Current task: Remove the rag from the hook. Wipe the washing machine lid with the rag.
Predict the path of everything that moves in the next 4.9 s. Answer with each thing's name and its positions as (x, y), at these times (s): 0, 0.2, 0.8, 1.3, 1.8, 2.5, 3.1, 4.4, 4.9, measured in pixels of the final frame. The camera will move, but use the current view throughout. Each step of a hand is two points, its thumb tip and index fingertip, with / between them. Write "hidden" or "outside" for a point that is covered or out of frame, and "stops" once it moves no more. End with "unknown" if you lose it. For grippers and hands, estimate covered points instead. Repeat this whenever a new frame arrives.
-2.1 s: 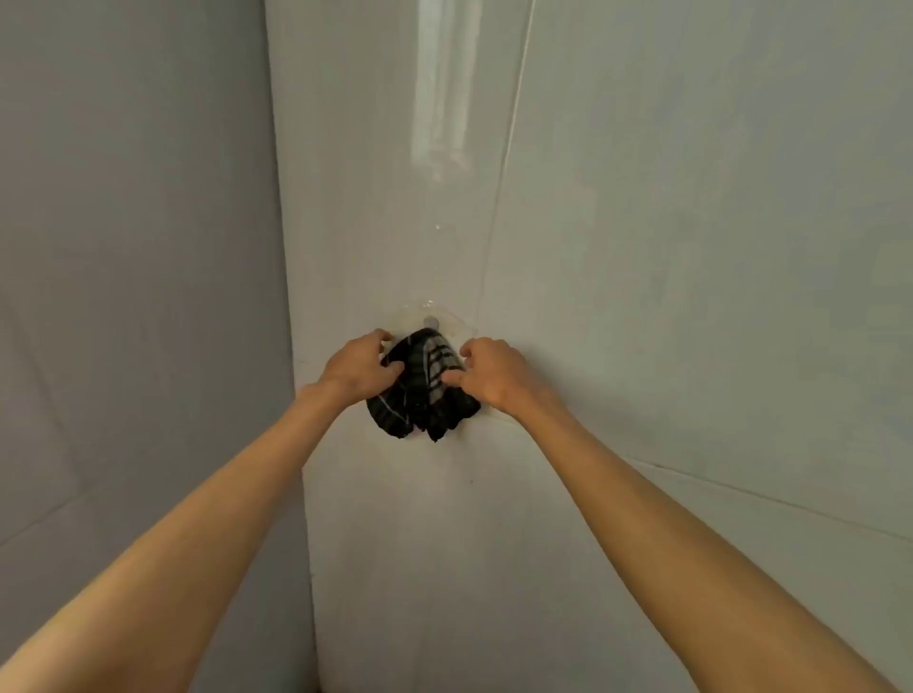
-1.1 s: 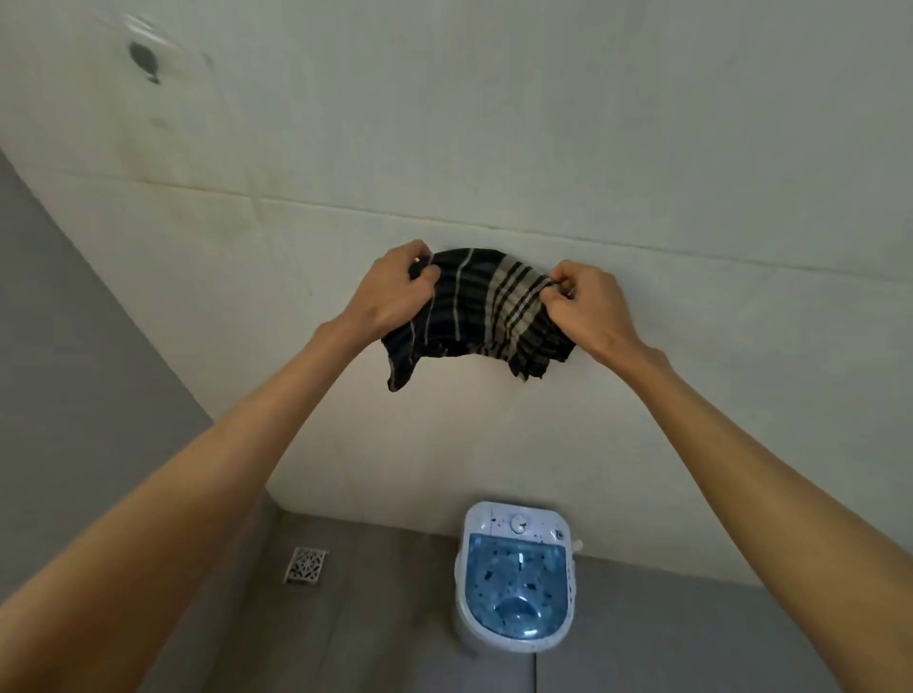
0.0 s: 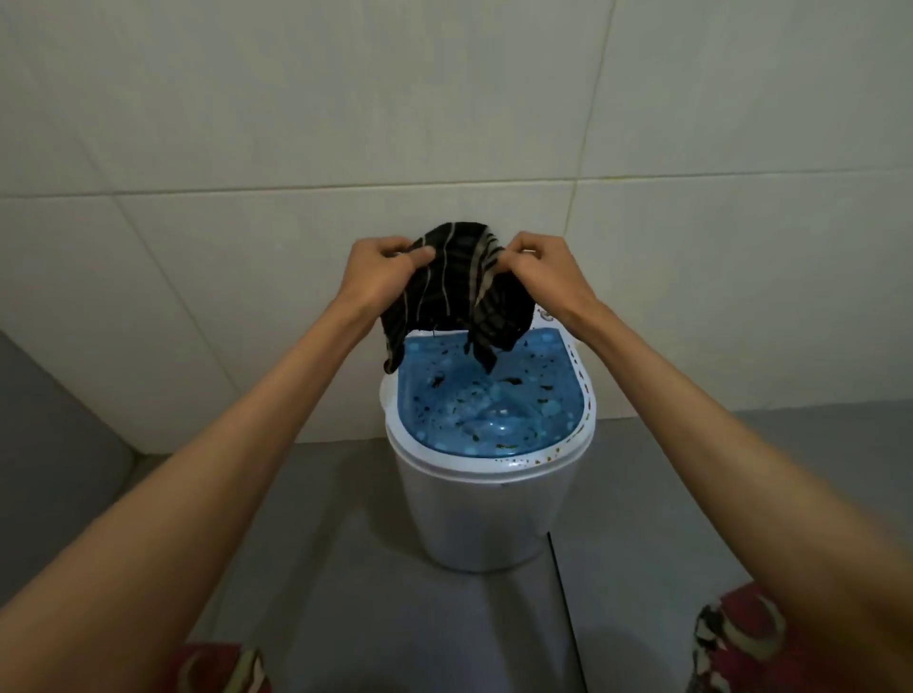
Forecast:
black plaid rag: (458, 289) (456, 318) (528, 375) (583, 391) (561, 450) (568, 411) (565, 431) (565, 393) (534, 323)
left hand: (433, 249)/(431, 256) (444, 259)/(441, 262) (508, 339)/(549, 301) (514, 350)/(465, 320) (460, 456)/(408, 382) (450, 456)/(408, 373) stops
right hand: (500, 263)/(499, 273) (478, 290)/(479, 299) (585, 290)/(565, 245) (579, 351)/(563, 326) (557, 409)/(551, 368) (525, 380)/(562, 346) (541, 396)/(590, 369) (520, 379)/(536, 342) (495, 323)/(501, 289)

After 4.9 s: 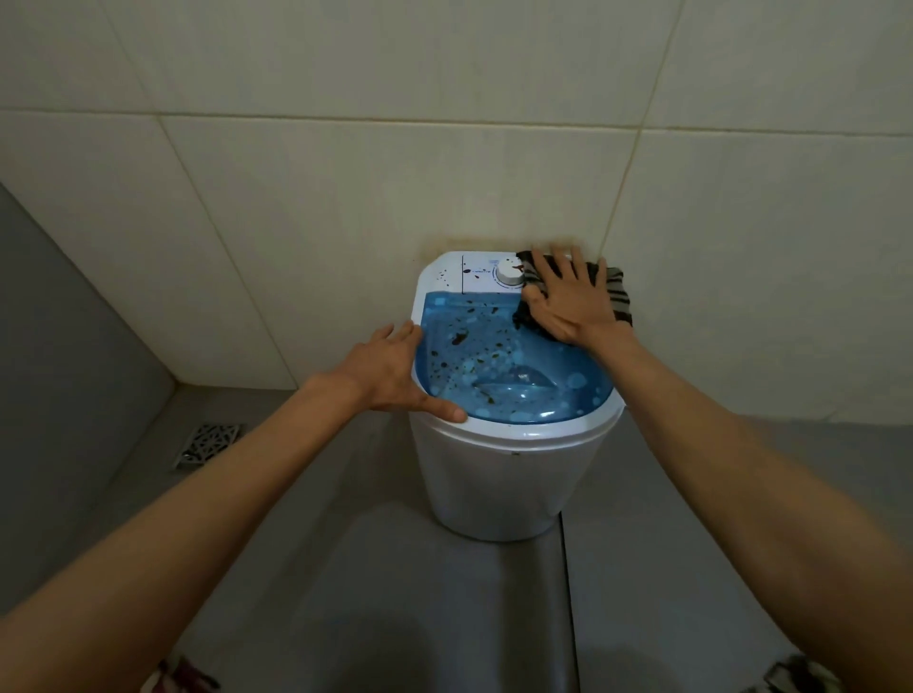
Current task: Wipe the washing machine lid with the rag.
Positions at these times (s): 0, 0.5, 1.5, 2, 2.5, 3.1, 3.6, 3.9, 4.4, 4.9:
black plaid rag: (571, 290) (583, 392) (591, 395) (547, 407) (567, 404) (567, 402) (588, 368) (507, 380) (509, 387) (521, 378)
left hand: (462, 417)/(435, 330) (460, 418)/(432, 325) (461, 417)/(434, 326) (459, 421)/(433, 329) (458, 421)/(432, 327) (459, 422)/(431, 330) (458, 417)/(433, 324) (443, 425)/(432, 327) (430, 384)/(423, 301) (553, 366)/(534, 322)
right hand: (528, 285)/(540, 250) (534, 383)/(538, 333) (558, 382)/(558, 359) (499, 405)/(498, 380) (514, 376)/(534, 383) (520, 387)/(523, 377) (541, 338)/(569, 307) (454, 359)/(456, 320) (508, 321)/(509, 286) (592, 338)/(598, 307)

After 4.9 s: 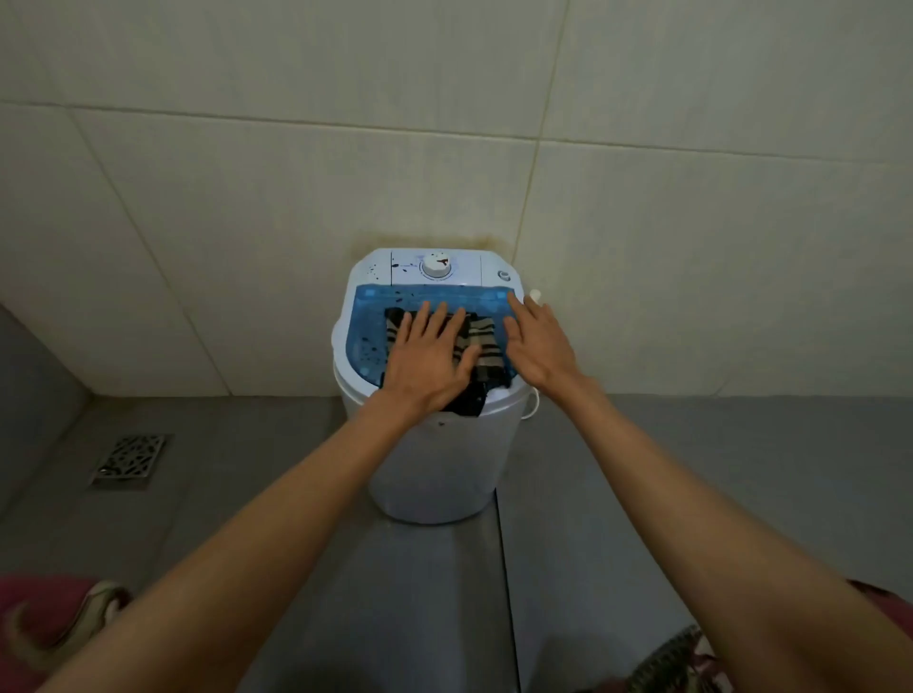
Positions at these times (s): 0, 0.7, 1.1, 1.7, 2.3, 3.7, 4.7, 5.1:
black plaid rag: (448, 357) (413, 357) (375, 305) (371, 327) (401, 280) (399, 332) (438, 347) (375, 331)
left hand: (474, 343)/(457, 307) (438, 350)/(412, 310) (376, 293)/(337, 294) (366, 310)/(329, 316) (423, 276)/(405, 245) (411, 335)/(400, 294) (478, 361)/(453, 305) (399, 340)/(377, 290)

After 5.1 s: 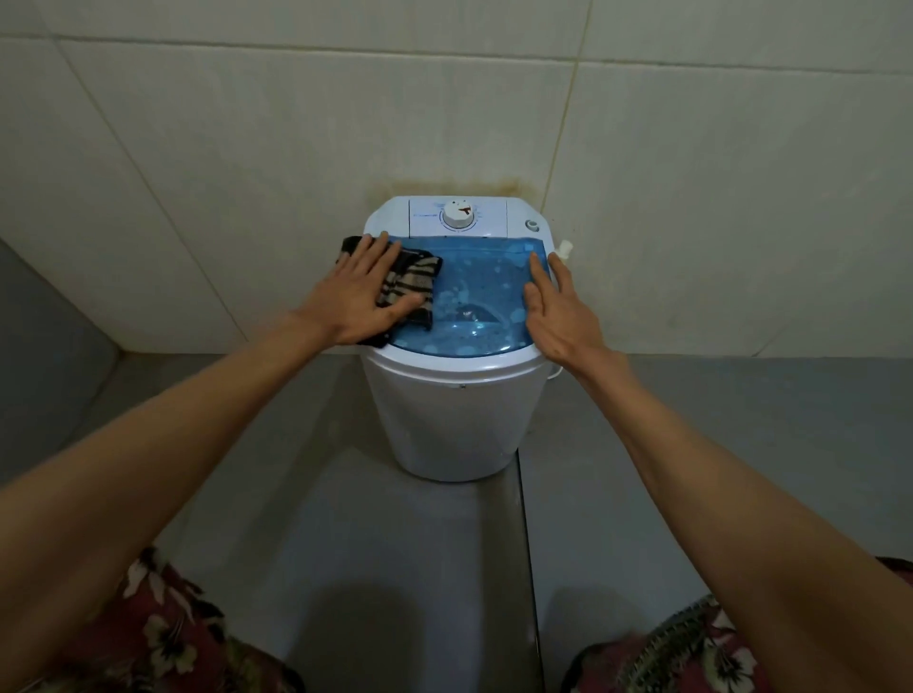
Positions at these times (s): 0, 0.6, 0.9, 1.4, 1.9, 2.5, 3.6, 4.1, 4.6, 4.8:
black plaid rag: (392, 287) (466, 264) (465, 272) (516, 259) (503, 252) (455, 227) (481, 230) (452, 215) (463, 242) (493, 262)
left hand: (418, 297)/(393, 243) (496, 253)/(464, 215) (407, 246)/(386, 206) (386, 274)/(370, 240) stops
right hand: (530, 283)/(536, 251) (531, 284)/(536, 251) (534, 238)/(540, 218) (476, 250)/(497, 224) (444, 248)/(483, 220) (429, 208)/(436, 194) (459, 223)/(481, 191) (437, 208)/(452, 186) (453, 233)/(446, 202) (478, 252)/(483, 224)

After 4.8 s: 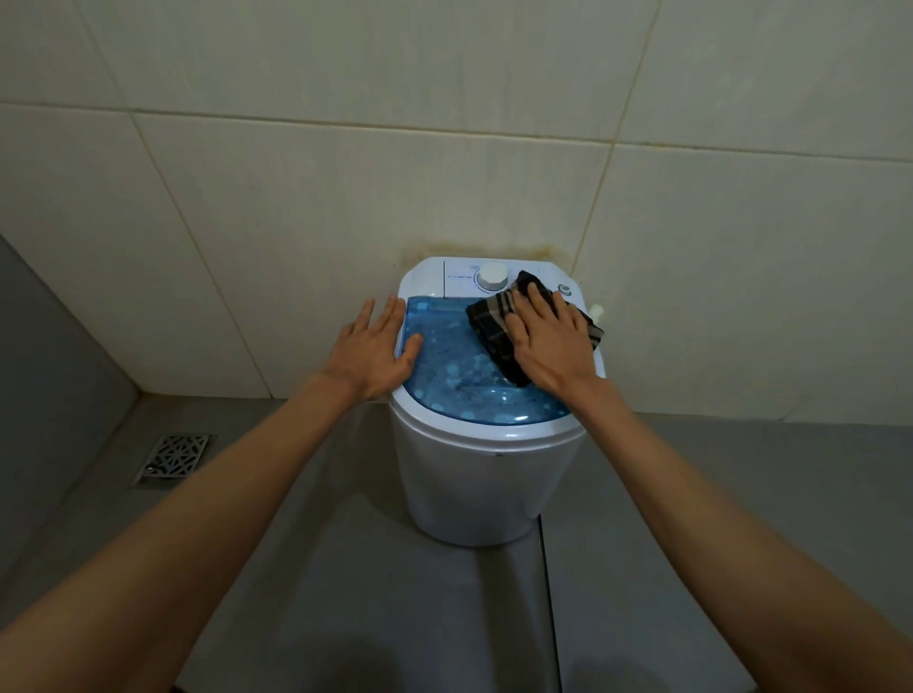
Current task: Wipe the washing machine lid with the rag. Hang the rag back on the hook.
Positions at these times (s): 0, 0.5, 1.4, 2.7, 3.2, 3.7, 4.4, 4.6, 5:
black plaid rag: (528, 326) (539, 294) (554, 292) (451, 357) (433, 287) (428, 358) (505, 318) (519, 263) (555, 201)
left hand: (420, 336)/(401, 298) (420, 335)/(402, 296) (420, 335)/(401, 298) (509, 372)/(492, 322) (447, 287)/(424, 258) (479, 361)/(470, 322) (513, 247)/(523, 264) (534, 177)/(548, 195) outside/(568, 75)
right hand: (514, 316)/(518, 288) (514, 287)/(529, 260) (542, 277)/(569, 263) (555, 342)/(575, 314) (557, 342)/(572, 311) (556, 342)/(570, 315) (533, 269)/(549, 258) (551, 205)/(581, 216) (583, 141)/(570, 123)

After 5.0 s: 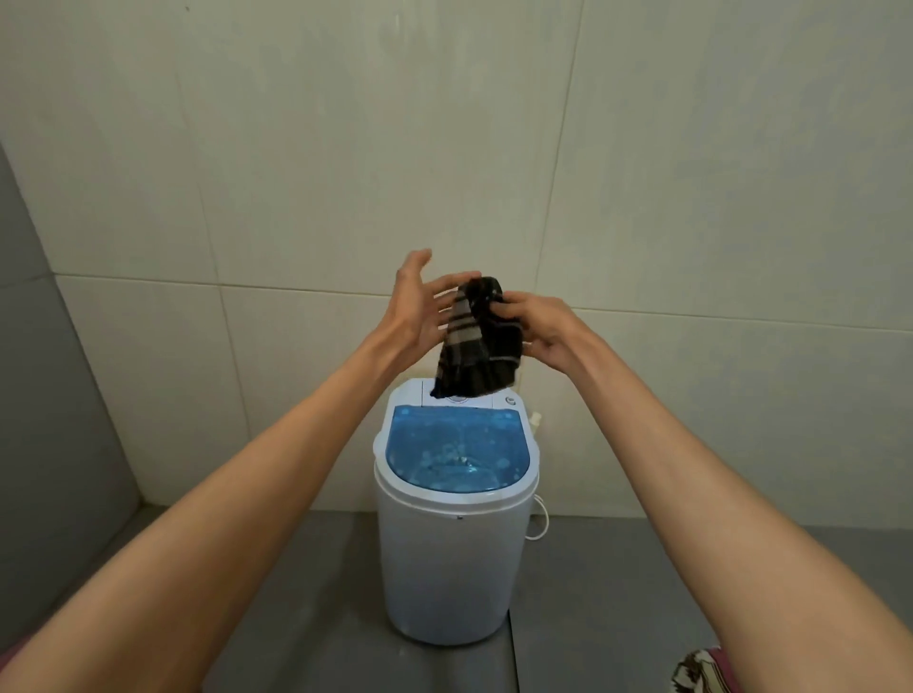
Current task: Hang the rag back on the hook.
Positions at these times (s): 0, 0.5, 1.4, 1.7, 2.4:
black plaid rag: (479, 340) (483, 357) (430, 288) (373, 77) outside
left hand: (433, 258)/(477, 285) (460, 314)/(452, 321) (412, 256)/(406, 255) (329, 44)/(324, 54) outside
right hand: (489, 312)/(485, 302) (517, 309)/(508, 274) (446, 262)/(464, 271) (395, 29)/(401, 42) outside

